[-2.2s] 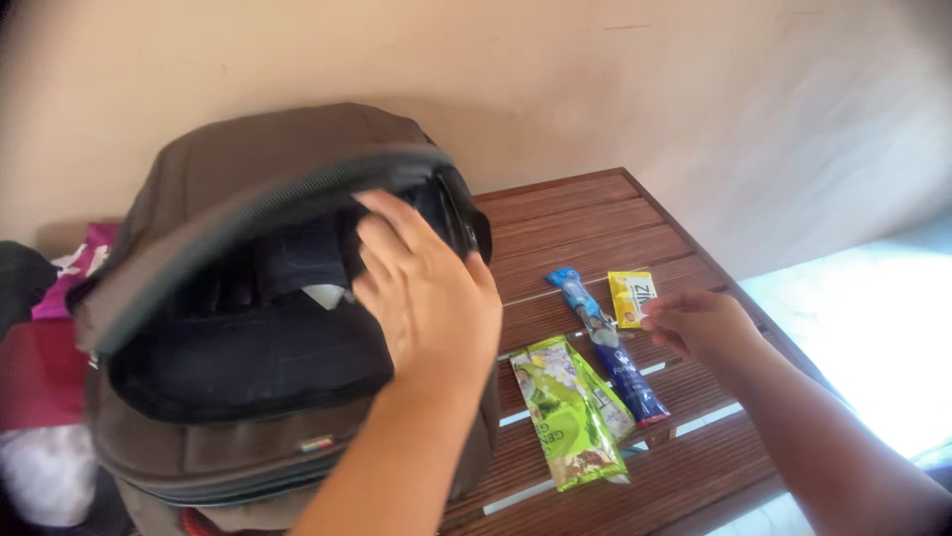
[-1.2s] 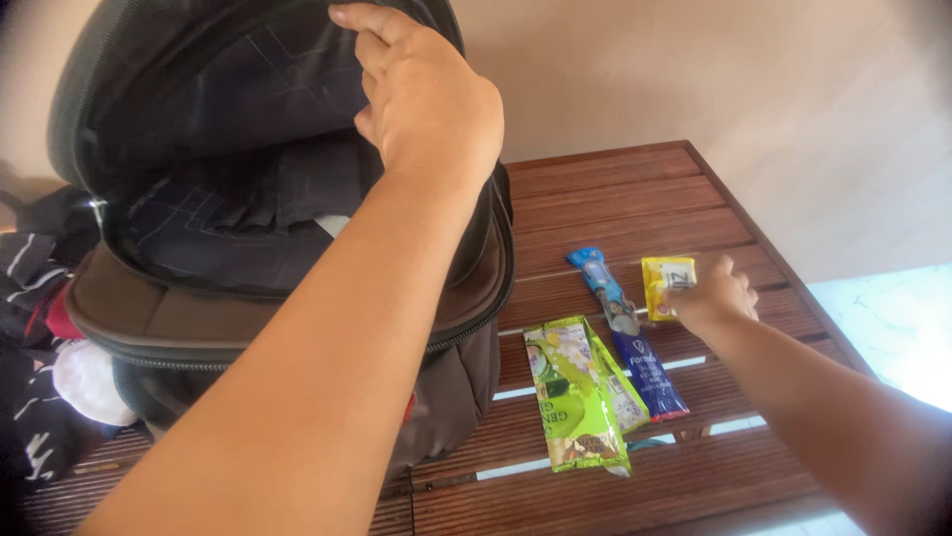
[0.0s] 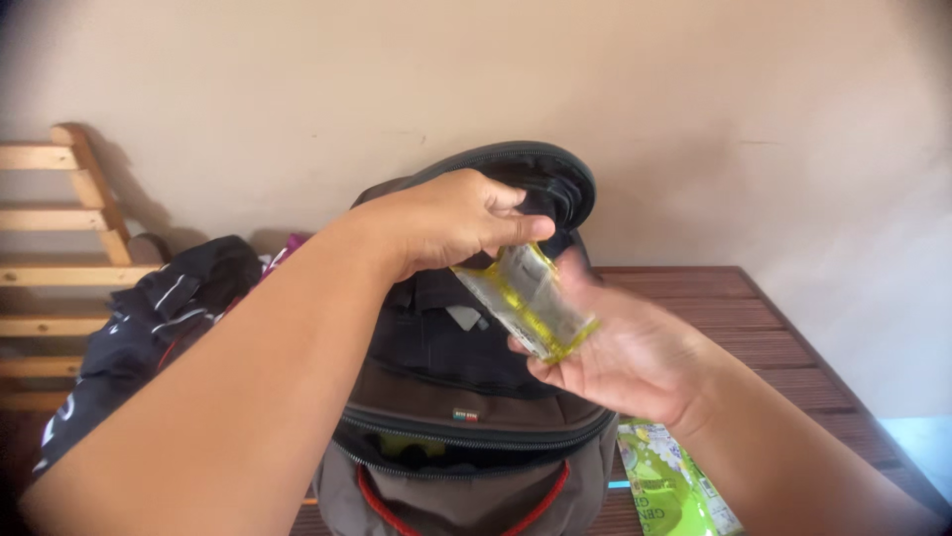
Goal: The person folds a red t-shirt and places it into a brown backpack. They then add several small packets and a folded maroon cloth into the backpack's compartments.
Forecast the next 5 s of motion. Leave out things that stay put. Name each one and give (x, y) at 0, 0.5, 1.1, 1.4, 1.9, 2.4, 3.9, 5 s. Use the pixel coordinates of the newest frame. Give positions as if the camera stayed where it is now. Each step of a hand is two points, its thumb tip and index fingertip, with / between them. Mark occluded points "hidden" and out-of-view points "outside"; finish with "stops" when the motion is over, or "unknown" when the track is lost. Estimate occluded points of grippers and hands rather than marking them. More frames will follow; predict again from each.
brown backpack: (461, 365) (467, 350) (433, 342) (425, 336) (422, 338) (413, 330) (431, 327) (426, 314)
yellow Zinc sachets: (528, 302) (552, 317) (511, 330) (502, 322) (502, 315) (493, 325) (484, 315) hidden
green detergent packets: (669, 479) (669, 479) (669, 479) (669, 479) (669, 479) (669, 479) (669, 479) (635, 456)
left hand: (549, 232)/(514, 217) (545, 194)/(528, 208) (493, 155)/(512, 159) (494, 161)/(511, 160) (497, 161)/(512, 163) (453, 146)/(476, 146) (478, 185)/(494, 187) (529, 262)/(539, 264)
right hand: (548, 277)/(516, 290) (540, 340)/(539, 302) (504, 360)/(511, 334) (483, 331)/(504, 316) (487, 316)/(515, 317) (532, 364)/(505, 332) (473, 329)/(486, 310) (611, 427)/(646, 387)

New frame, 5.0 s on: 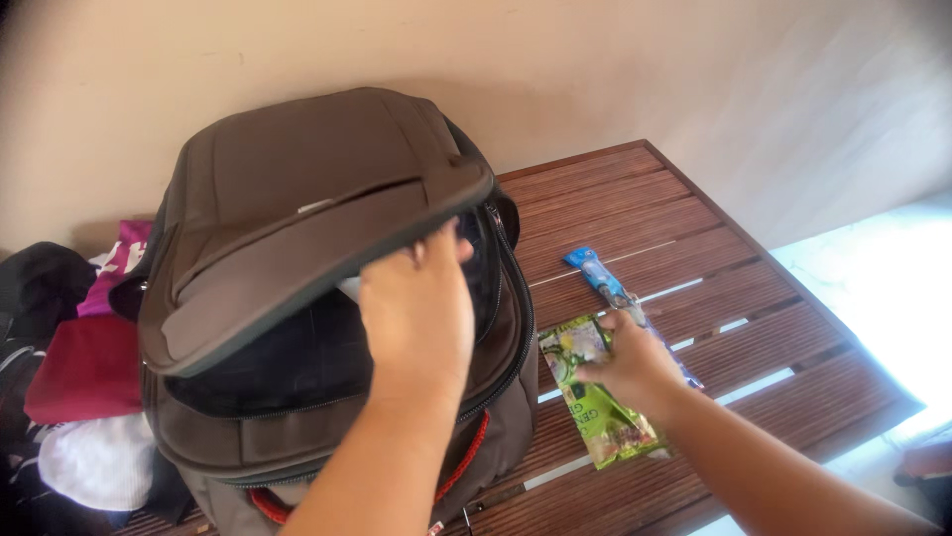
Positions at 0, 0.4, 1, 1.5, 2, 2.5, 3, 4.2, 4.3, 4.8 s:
brown backpack: (327, 305) (309, 320) (309, 320) (309, 320) (309, 320) (328, 347) (340, 345) (377, 285) (368, 284) (368, 294)
green detergent packets: (598, 392) (631, 318) (481, 264) (213, 426) (473, 291) (465, 253) (549, 171) (471, 321) (437, 319) (381, 317)
left hand: (447, 219)/(462, 219) (609, 258)/(549, 216) (478, 174)/(489, 184) (255, 337)/(279, 329) (413, 436)/(369, 334) (356, 293)/(340, 256) (383, 179)/(348, 142) (323, 16)/outside (331, 35)/outside (345, 80)/(300, 30)
right hand: (572, 369)/(601, 321) (628, 286)/(619, 278) (533, 222)/(523, 173) (340, 445)/(327, 350) (506, 268)/(490, 258) (517, 213)/(495, 211) (588, 149)/(559, 155) (476, 289)/(474, 284) (442, 286)/(437, 270) (382, 295)/(380, 275)

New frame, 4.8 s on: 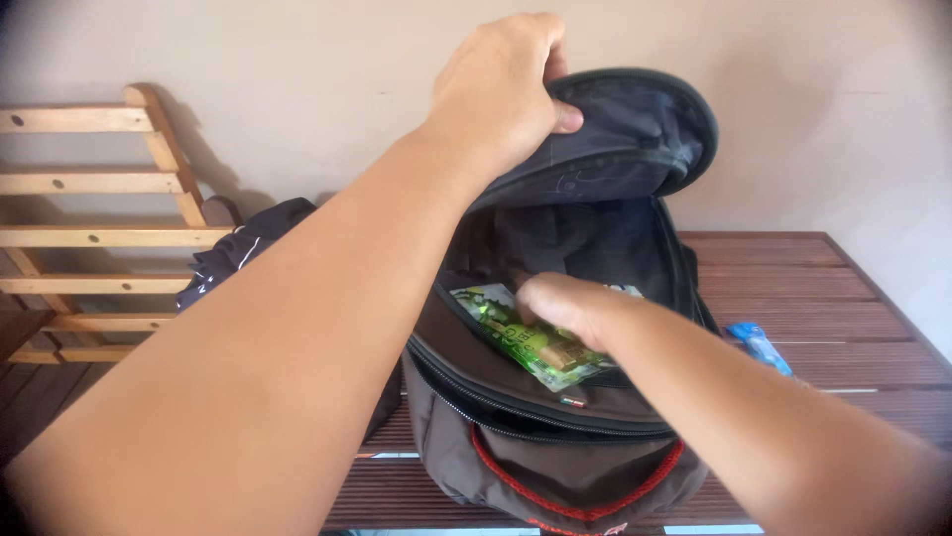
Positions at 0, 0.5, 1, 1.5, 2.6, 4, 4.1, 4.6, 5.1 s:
brown backpack: (550, 313) (548, 316) (547, 315) (554, 326) (544, 323) (548, 339) (555, 332) (571, 336) (580, 340)
yellow Zinc sachets: hidden (589, 307) (589, 307) (589, 307) hidden (547, 294) (546, 311) stops
green detergent packets: (533, 335) (598, 386) (630, 386) (655, 300) (606, 361) (612, 438) (615, 429) (638, 377) (642, 380)
left hand: (568, 124)/(545, 81) (569, 116)/(546, 74) (568, 121)/(544, 80) (573, 122)/(550, 81) (584, 144)/(565, 105) (581, 154)/(564, 116) (582, 155)/(567, 120) (598, 148)/(585, 112) (619, 162)/(604, 124)
right hand: (520, 314)/(512, 295) (577, 340)/(575, 342) (591, 318)/(595, 312) (658, 262)/(658, 238) (563, 305)/(628, 286) (547, 344)/(553, 279) (555, 339)/(573, 309) (617, 324)/(613, 301) (608, 323)/(633, 306)

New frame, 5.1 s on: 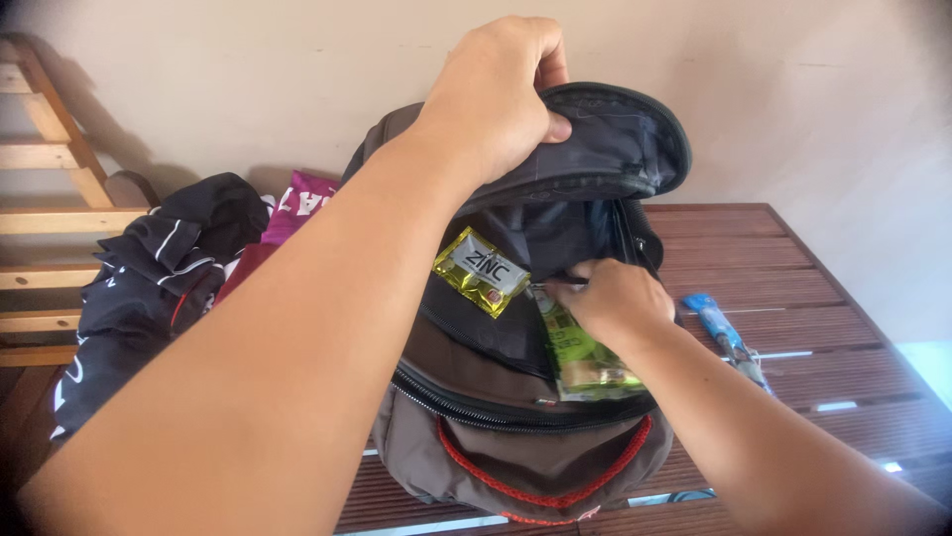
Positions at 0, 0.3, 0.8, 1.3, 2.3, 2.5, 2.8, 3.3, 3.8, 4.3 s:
brown backpack: (521, 305) (514, 305) (512, 300) (509, 299) (510, 305) (503, 309) (494, 308) (503, 312) (514, 311) (509, 296)
green detergent packets: (585, 345) (570, 326) (563, 335) (570, 323) (555, 325) (548, 315) (531, 304) (544, 300) (556, 296) hidden
left hand: (560, 132)/(545, 92) (558, 133)/(544, 98) (555, 134)/(543, 100) (556, 142)/(540, 107) (562, 148)/(549, 110) (562, 151)/(548, 115) (561, 158)/(549, 121) (557, 150)/(541, 116) (545, 108)/(526, 74) (531, 98)/(513, 64)
right hand: (553, 293)/(577, 277) (555, 288)/(572, 260) (550, 286)/(565, 256) (562, 275)/(562, 265) (543, 289)/(547, 278) (535, 353)/(545, 286) (525, 345)/(528, 284) (535, 309)/(538, 274) (561, 330)/(545, 299) (559, 308)/(546, 283)

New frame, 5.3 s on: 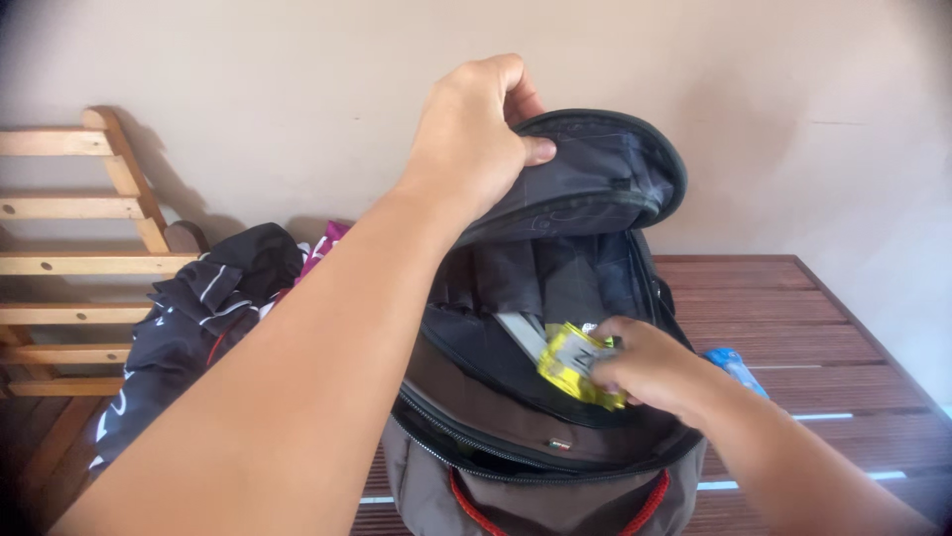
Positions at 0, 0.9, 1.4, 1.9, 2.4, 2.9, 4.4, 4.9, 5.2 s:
yellow Zinc sachets: (580, 365) (535, 364) (541, 377) (574, 339) (568, 355) (552, 344) (523, 298) (485, 321) hidden
left hand: (547, 153)/(528, 122) (554, 179)/(537, 153) (557, 183)/(543, 157) (564, 188)/(547, 163) (561, 195)/(547, 169) (563, 138)/(544, 110) (567, 163)/(549, 134) (555, 182)/(541, 155) (559, 179)/(546, 151)
right hand: (599, 383)/(590, 344) (507, 403)/(551, 351) (538, 357)/(560, 342) (589, 333)/(571, 316) (600, 301)/(569, 330) (546, 327)/(544, 327) (547, 269)/(544, 266) (520, 348)/(500, 318) (516, 282)/(517, 276)

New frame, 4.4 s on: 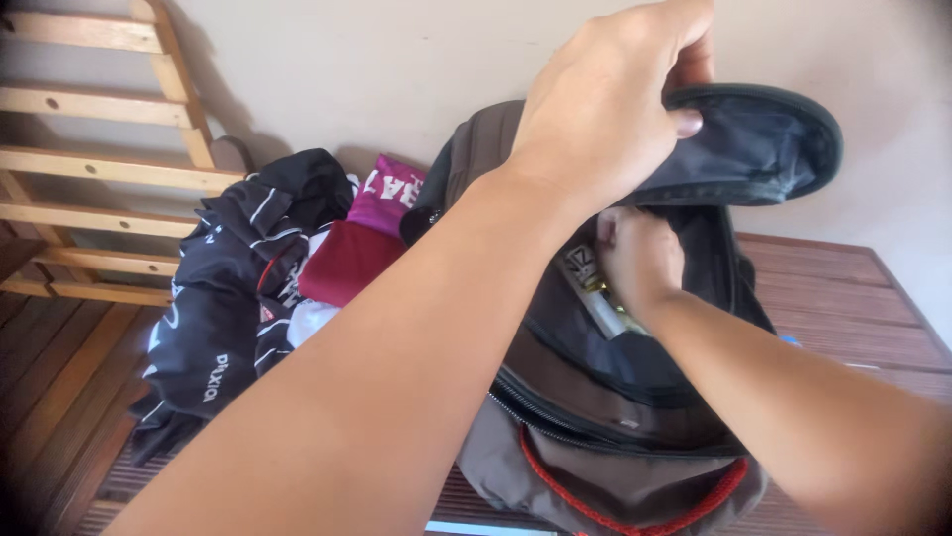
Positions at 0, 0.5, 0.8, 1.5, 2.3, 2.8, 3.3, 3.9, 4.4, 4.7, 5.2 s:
brown backpack: (602, 320) (602, 328) (606, 322) (561, 301) (561, 301) (561, 301) (561, 301) (570, 305) (562, 323) (588, 311) (590, 300)
yellow Zinc sachets: (591, 274) (554, 295) hidden hidden hidden hidden hidden hidden hidden (614, 268) (614, 268)
blue Formula toothbrush pack: (790, 339) (790, 339) (790, 339) (790, 339) (790, 339) (909, 406) outside (813, 510) outside outside outside
left hand: (687, 124)/(675, 86) (667, 145)/(660, 111) (674, 143)/(667, 107) (725, 399)/(715, 317) (745, 357)/(698, 328) (753, 372)/(743, 363) (794, 316)/(778, 271) (624, 450)/(595, 338) (594, 330)/(590, 301) (655, 109)/(647, 60) (658, 38)/outside
right hand: (605, 245)/(601, 242) (573, 326)/(554, 293) (570, 256)/(573, 250) (744, 377)/(726, 368) (810, 381)/(797, 375) (774, 377)/(765, 370) (822, 296)/(791, 290) (657, 323)/(642, 324) (773, 277)/(741, 284) (909, 193)/(864, 205) outside

